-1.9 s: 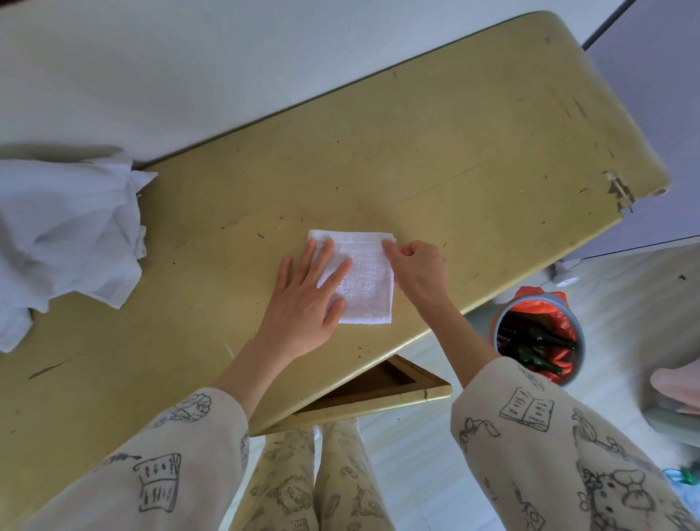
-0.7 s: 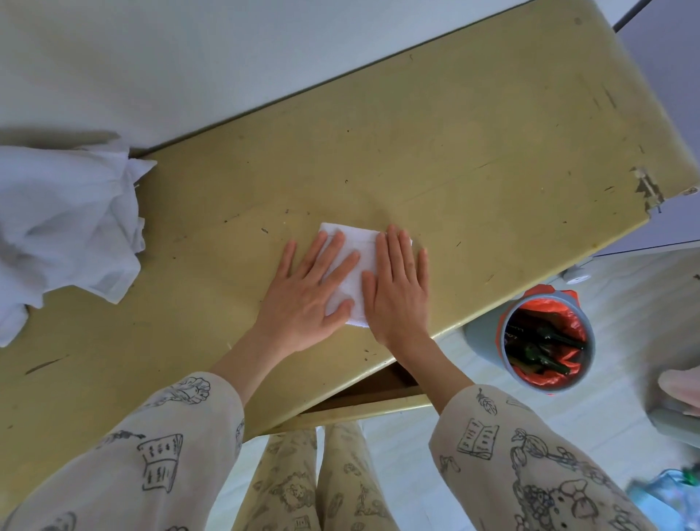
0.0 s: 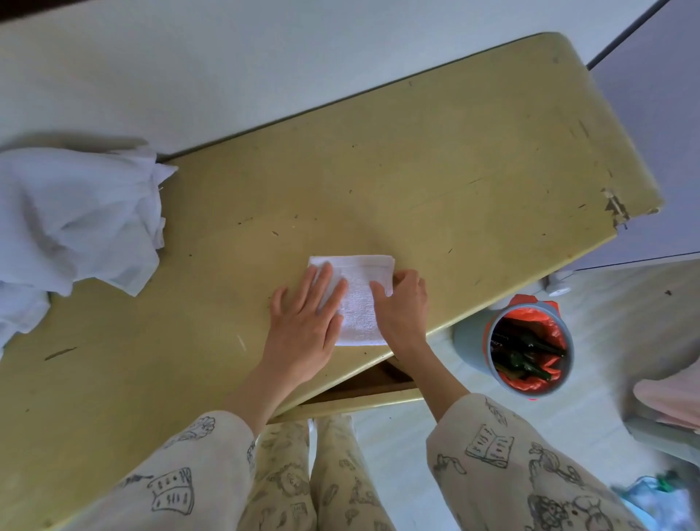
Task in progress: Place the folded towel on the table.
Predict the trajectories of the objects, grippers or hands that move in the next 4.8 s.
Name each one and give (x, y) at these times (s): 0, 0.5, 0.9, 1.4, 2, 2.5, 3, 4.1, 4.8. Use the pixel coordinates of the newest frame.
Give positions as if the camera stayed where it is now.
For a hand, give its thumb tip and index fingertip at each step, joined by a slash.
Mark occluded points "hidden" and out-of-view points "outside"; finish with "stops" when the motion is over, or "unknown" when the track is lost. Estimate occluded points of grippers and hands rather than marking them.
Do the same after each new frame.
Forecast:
small white towel: (351, 300) (334, 324) (325, 336) (199, 339) outside hidden hidden hidden outside
left hand: (336, 311)/(339, 280) (309, 343)/(312, 312) (290, 370)/(298, 337) (140, 512)/(136, 462) unknown
right hand: (376, 280)/(393, 278) (354, 301)/(362, 303) (336, 307)/(340, 310) (176, 407)/(182, 383) unknown

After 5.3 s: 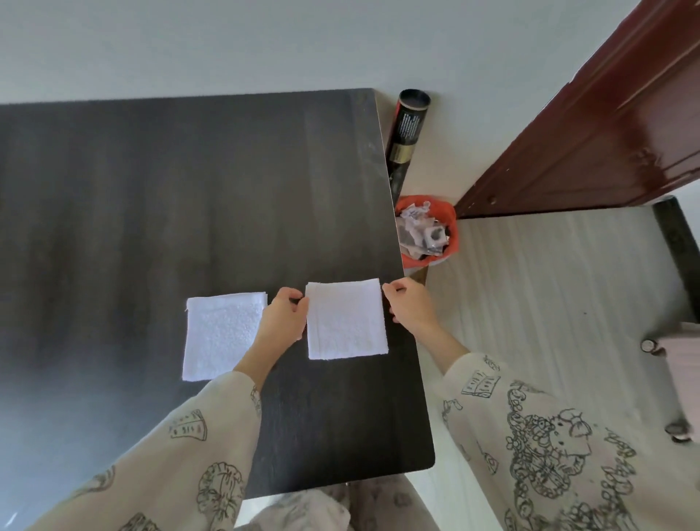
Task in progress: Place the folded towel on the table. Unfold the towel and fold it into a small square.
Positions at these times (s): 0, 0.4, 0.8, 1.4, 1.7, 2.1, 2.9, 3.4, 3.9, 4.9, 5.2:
small white towel: (346, 319) (330, 304) (330, 304) hidden hidden hidden hidden hidden hidden hidden hidden
left hand: (306, 296)/(301, 295) (398, 343)/(395, 327) outside outside outside outside outside outside unknown
right hand: (384, 283)/(386, 287) (484, 370)/(480, 376) outside outside outside outside outside outside outside unknown

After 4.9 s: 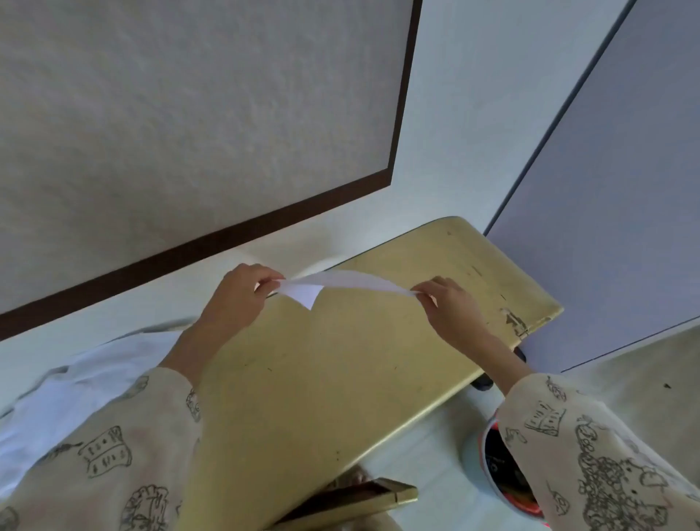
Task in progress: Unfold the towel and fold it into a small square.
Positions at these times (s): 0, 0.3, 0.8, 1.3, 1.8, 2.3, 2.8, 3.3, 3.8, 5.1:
small white towel: (341, 284) (346, 367) (348, 379) stops
left hand: (274, 278)/(282, 274) (280, 401)/(287, 396) (295, 358)/(294, 356) (296, 351)/(298, 351) (295, 348)/(296, 351) (296, 347)/(291, 350) (306, 348)/(306, 340) (324, 370)/(324, 350) (338, 381)/(324, 349) (307, 382)/(291, 385)
right hand: (421, 288)/(413, 286) (407, 389)/(404, 389) (398, 354)/(398, 355) (397, 344)/(398, 348) (398, 340)/(399, 346) (395, 341)/(403, 347) (391, 343)/(395, 336) (362, 372)/(371, 347) (360, 374)/(371, 346) (342, 392)/(347, 365)

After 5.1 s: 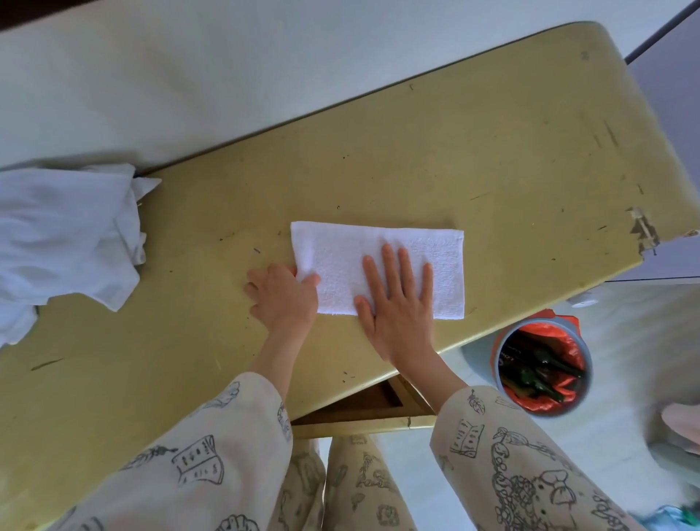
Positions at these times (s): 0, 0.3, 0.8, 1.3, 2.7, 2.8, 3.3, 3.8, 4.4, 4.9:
small white towel: (376, 270) (376, 270) (379, 269) (423, 269) (414, 270) (415, 270) (414, 270) (411, 269) stops
left hand: (312, 273)/(289, 272) (311, 248)/(304, 265) (296, 230)/(302, 241) (424, 236)/(421, 263) (403, 290)/(401, 256) (413, 302)/(405, 255) (386, 307)/(397, 264) (382, 299)/(394, 261) (401, 275)/(396, 232) (398, 268)/(390, 230)
right hand: (361, 294)/(373, 257) (361, 294)/(373, 258) (366, 279)/(374, 246) (458, 273)/(445, 277) (453, 277)/(452, 268) (452, 274)/(451, 266) (453, 266)/(458, 261) (421, 266)/(434, 236) stops

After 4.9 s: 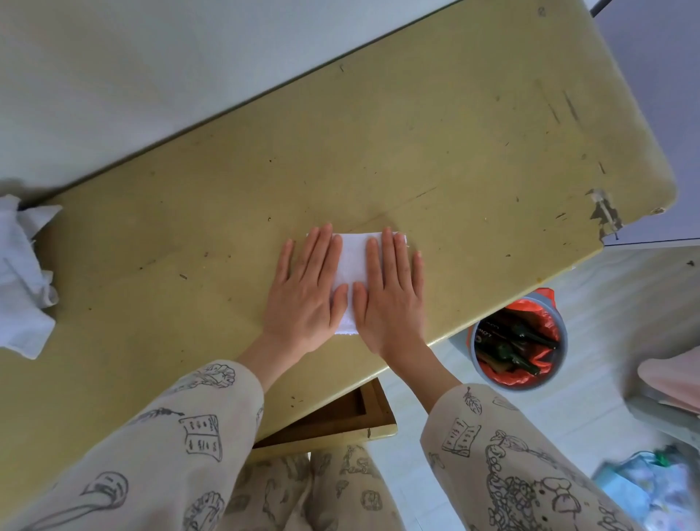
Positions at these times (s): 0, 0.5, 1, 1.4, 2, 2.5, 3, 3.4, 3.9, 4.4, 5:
small white towel: (353, 282) (356, 284) (344, 328) (316, 360) outside outside hidden hidden outside outside outside
left hand: (341, 280)/(331, 238) (341, 280)/(333, 238) (299, 330)/(310, 291) (261, 344)/(269, 303) outside outside unknown
right hand: (360, 277)/(380, 239) (372, 271)/(384, 231) (352, 283)/(385, 270) (331, 303)/(343, 326) outside outside unknown

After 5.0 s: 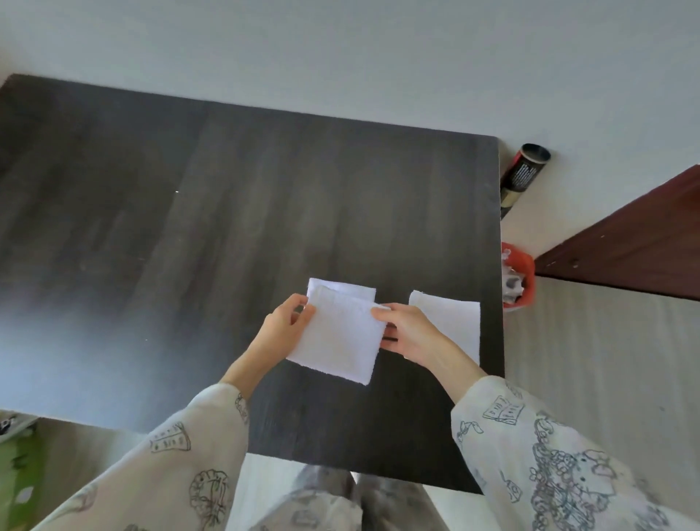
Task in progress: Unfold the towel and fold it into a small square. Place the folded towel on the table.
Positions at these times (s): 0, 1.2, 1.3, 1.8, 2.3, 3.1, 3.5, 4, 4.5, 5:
small white towel: (338, 335) (335, 317) (334, 316) (329, 320) (329, 320) hidden hidden hidden hidden hidden
left hand: (312, 305)/(315, 306) (308, 300)/(310, 298) (308, 299)/(310, 298) (292, 305)/(290, 295) (552, 504)/(557, 489) outside unknown
right hand: (372, 312)/(367, 311) (364, 308)/(375, 310) (364, 316)/(373, 315) (381, 321)/(390, 320) outside unknown

